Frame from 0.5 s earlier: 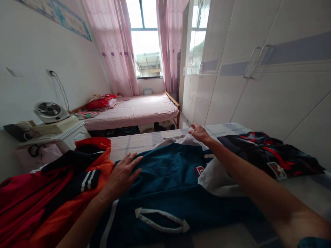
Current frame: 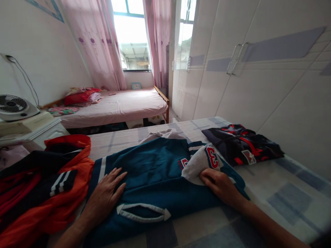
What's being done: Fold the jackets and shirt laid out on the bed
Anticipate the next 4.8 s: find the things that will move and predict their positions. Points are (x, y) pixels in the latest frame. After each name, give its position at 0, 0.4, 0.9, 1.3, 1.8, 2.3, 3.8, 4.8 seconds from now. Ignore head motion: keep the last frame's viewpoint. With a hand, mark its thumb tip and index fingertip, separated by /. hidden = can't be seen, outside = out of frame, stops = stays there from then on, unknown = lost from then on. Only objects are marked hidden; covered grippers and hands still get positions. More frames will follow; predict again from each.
teal varsity jacket with grey sleeves: (160, 178) (162, 182) (160, 178) (172, 177) (169, 180) (163, 180) (159, 181) (170, 184)
left hand: (124, 184)/(127, 173) (164, 153)/(166, 150) (200, 144)/(197, 140) (171, 122)/(171, 116) (113, 208)/(125, 195) (89, 218)/(101, 214) (105, 165)/(111, 161) (130, 136)/(133, 136)
right hand: (202, 176)/(201, 181) (204, 177)/(201, 181) (204, 179)/(201, 181) (204, 181)/(201, 182) (207, 176)/(205, 172) (211, 184)/(202, 185) (186, 139)/(182, 137) (187, 160)/(186, 151)

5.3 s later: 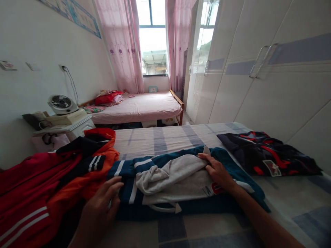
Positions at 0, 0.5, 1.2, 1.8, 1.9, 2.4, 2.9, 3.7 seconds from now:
teal varsity jacket with grey sleeves: (178, 183) (177, 181) (174, 183) (181, 183) (181, 183) (185, 182) (183, 182) (219, 175)
left hand: (119, 194)/(124, 185) (137, 171)/(153, 160) (114, 165)/(117, 159) (122, 188)/(121, 180) (115, 190)/(113, 179) (106, 188)/(111, 193) (122, 180)/(126, 180) (223, 137)/(218, 133)
right hand: (207, 166)/(198, 155) (194, 158)/(191, 155) (200, 144)/(198, 144) (199, 150)/(196, 146) (197, 150)/(194, 143) (179, 181)/(175, 170) (180, 178)/(175, 165) (252, 151)/(234, 146)

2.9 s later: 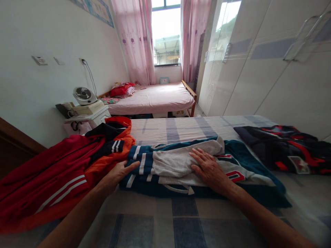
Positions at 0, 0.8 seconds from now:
teal varsity jacket with grey sleeves: (197, 169) (236, 164)
left hand: (140, 162)/(143, 163) (247, 124)/(240, 121)
right hand: (193, 165)/(189, 154) (279, 143)/(256, 137)

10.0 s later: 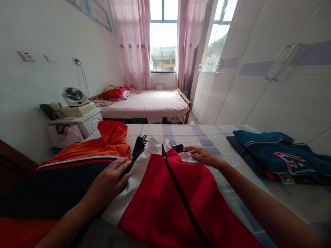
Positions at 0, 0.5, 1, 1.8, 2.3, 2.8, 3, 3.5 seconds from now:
red zip jacket with navy sleeves: (178, 196) (183, 194) (192, 203) (192, 174) (192, 172) (194, 174) (196, 173) (180, 183)
left hand: (128, 173)/(129, 162) (127, 175)/(129, 176) (125, 172)/(128, 166) (158, 160)/(159, 151) (148, 175)/(149, 173) (169, 182)/(165, 180) (173, 179)/(171, 177) (119, 167)/(126, 162)
right hand: (190, 155)/(183, 151) (203, 139)/(200, 140) (255, 148)/(248, 148) (250, 157)/(246, 153) (251, 170)/(251, 165) (249, 171)/(254, 165) (248, 172)/(253, 165) (269, 179)/(261, 167)

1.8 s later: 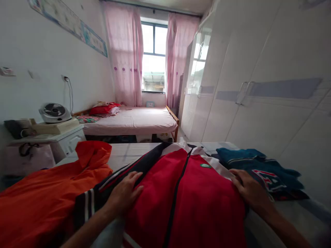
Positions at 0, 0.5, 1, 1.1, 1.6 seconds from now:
red zip jacket with navy sleeves: (178, 200) (179, 197) (182, 200) (183, 199) (165, 214)
left hand: (142, 185)/(143, 175) (129, 207)/(130, 204) (153, 215)/(149, 211) (158, 210)/(156, 207) (92, 201)/(104, 193)
right hand: (231, 176)/(228, 171) (234, 189)/(235, 183) (233, 191)/(237, 183) (233, 192)/(236, 183) (250, 198)/(242, 186)

